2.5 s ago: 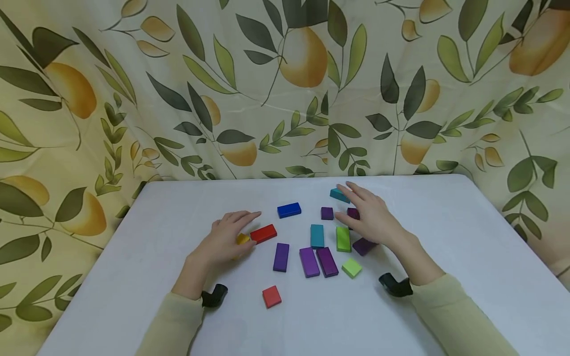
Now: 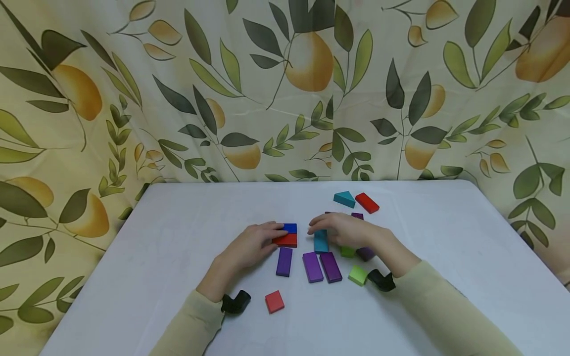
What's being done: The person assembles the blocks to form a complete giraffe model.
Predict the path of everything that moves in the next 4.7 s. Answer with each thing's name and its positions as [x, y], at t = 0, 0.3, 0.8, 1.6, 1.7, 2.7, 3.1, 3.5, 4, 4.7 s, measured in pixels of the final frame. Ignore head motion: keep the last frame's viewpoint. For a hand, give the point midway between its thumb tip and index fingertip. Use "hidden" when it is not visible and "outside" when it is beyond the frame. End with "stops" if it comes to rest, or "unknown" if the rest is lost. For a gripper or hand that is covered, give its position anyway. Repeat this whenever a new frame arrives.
red rectangular block: [285, 240] [286, 243] [288, 255] [293, 267] stops
blue rectangular block: [288, 228] [289, 231] [290, 242] [294, 253] stops
teal rectangular block: [321, 241] [323, 243] [321, 256] [318, 268] stops
dark magenta rectangular block: [330, 267] [330, 267] [332, 278] [333, 294] [333, 294] [333, 294] [333, 294] [333, 296] [332, 295] [332, 290]
light purple rectangular block: [313, 268] [313, 268] [310, 273] [308, 297] stops
dark violet rectangular block: [284, 262] [284, 263] [285, 276] [287, 297] stops
left hand: [293, 239] [294, 243] [295, 255] [300, 268] stops
right hand: [328, 235] [334, 241] [334, 256] [334, 269] [333, 266] [356, 242] [350, 251] [342, 300] [336, 303] [342, 292]

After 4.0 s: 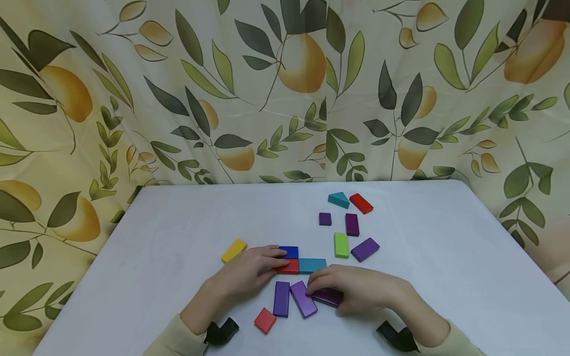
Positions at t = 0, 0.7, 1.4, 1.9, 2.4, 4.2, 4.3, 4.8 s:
dark magenta rectangular block: [327, 297] [327, 292] [321, 246] [314, 252] [314, 253] hidden [311, 253] [311, 253]
right hand: [330, 304] [337, 293] [333, 248] [327, 251] [324, 260] unknown

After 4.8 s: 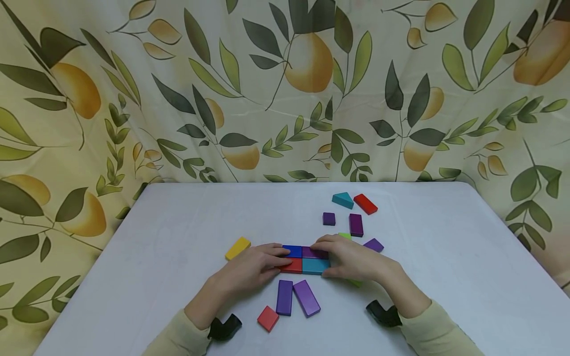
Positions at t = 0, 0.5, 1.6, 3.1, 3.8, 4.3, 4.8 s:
light purple rectangular block: [306, 298] [306, 298] [306, 298] [321, 292] [324, 289] stops
right hand: [326, 262] [325, 261] [316, 280] [326, 292] [330, 290] [329, 288] [325, 273]

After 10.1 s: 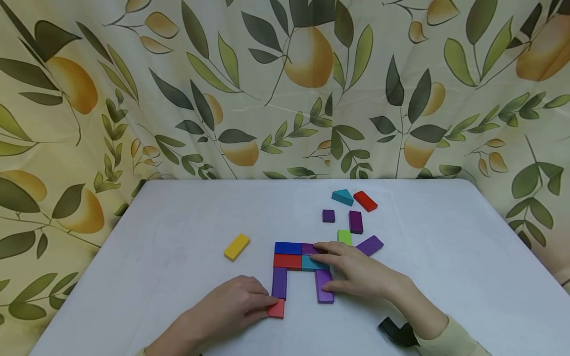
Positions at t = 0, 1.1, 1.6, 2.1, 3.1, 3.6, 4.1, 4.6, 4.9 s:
lime green square block: hidden hidden hidden hidden [354, 273] [355, 272] [345, 267] [334, 288] [330, 308]
left hand: [284, 310] [288, 303] [299, 287] [299, 281] [299, 265] stops

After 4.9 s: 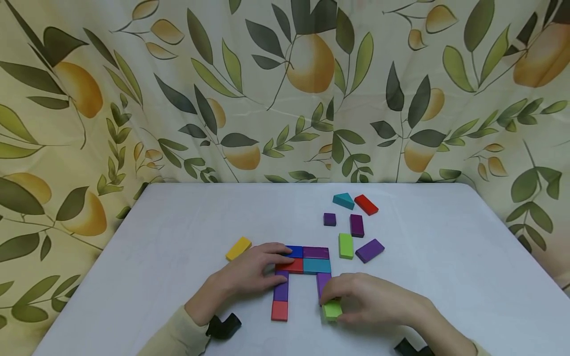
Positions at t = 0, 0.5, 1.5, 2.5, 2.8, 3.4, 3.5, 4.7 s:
right hand: [337, 313] [335, 319] [332, 320] [330, 320] [331, 320] [331, 300] [333, 295] [355, 248]

